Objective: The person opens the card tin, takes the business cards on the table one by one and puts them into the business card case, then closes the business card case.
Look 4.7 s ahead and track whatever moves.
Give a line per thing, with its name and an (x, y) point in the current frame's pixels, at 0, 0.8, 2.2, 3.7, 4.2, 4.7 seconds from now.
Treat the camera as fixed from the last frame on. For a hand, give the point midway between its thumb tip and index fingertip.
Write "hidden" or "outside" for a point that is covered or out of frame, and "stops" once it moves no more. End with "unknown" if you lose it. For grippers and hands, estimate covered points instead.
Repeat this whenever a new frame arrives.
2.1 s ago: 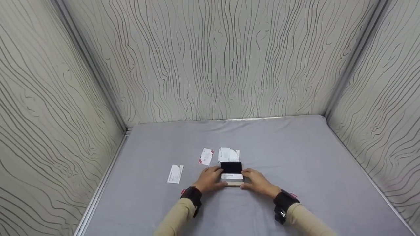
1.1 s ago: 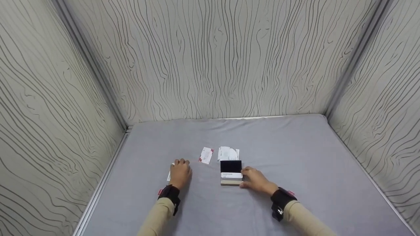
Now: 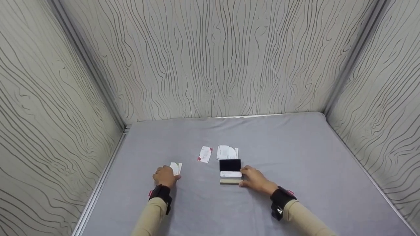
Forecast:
white business card with curved line: (175, 169) (176, 166) (208, 160) (230, 170) (231, 171) (232, 174)
left hand: (179, 180) (179, 177) (208, 165) (229, 172) (231, 174) (230, 177)

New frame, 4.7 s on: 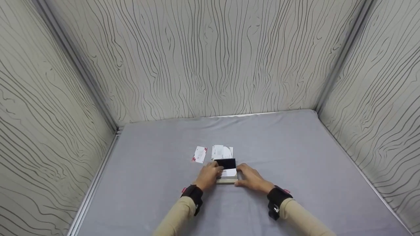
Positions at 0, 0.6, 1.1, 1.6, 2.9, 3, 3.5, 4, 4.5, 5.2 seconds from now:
business card with red corners: (199, 155) (199, 155) (199, 155) (199, 155) (200, 154) (200, 154) (202, 152) (203, 152) (206, 150) (224, 158)
left hand: (225, 176) (225, 179) (225, 178) (223, 170) (201, 165) (201, 165) (203, 164) (203, 159) (203, 156) (220, 162)

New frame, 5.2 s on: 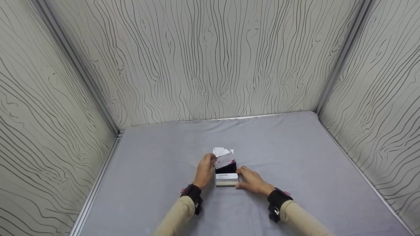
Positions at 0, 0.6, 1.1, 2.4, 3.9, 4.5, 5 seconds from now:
business card with red corners: (224, 160) (226, 168) (227, 171) (227, 175) stops
left hand: (220, 165) (222, 171) (223, 173) (224, 179) (216, 165) stops

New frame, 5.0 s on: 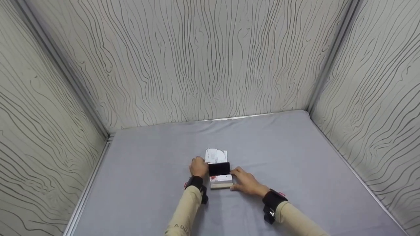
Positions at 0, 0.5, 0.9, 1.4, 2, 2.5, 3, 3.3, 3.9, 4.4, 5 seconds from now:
white printed business card: (212, 156) (212, 155) (213, 154) (209, 153) (206, 150) (217, 161) (220, 171) (220, 173) (221, 175) stops
left hand: (211, 170) (211, 168) (211, 167) (210, 165) (206, 161) (214, 169) (216, 174) (217, 175) (218, 176) (219, 177) (220, 182)

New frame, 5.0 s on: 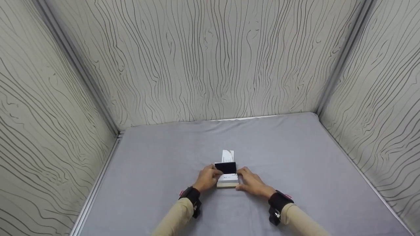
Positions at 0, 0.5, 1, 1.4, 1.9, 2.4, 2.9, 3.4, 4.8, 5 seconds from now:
white business card with curved line: (228, 156) (228, 156) (228, 156) (228, 156) (228, 156) (227, 156) (227, 156) (228, 156) (238, 151) (239, 150)
right hand: (241, 186) (241, 185) (241, 185) (241, 185) (241, 167) (236, 158) (236, 160) (235, 160) (245, 149) (246, 150)

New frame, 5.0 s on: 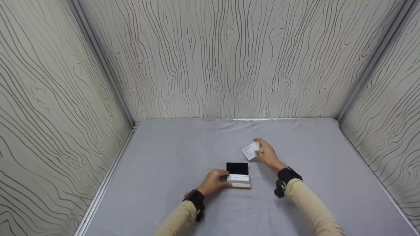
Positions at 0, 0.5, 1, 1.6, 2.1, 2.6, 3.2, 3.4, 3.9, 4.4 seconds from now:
white business card with curved line: (252, 151) (244, 158) (238, 170) (238, 171) (238, 175) (237, 177) (238, 178) (238, 178) hidden hidden
right hand: (260, 151) (255, 160) (250, 172) (248, 174) (247, 180) (247, 178) (248, 169) (248, 171) (248, 181) (248, 185)

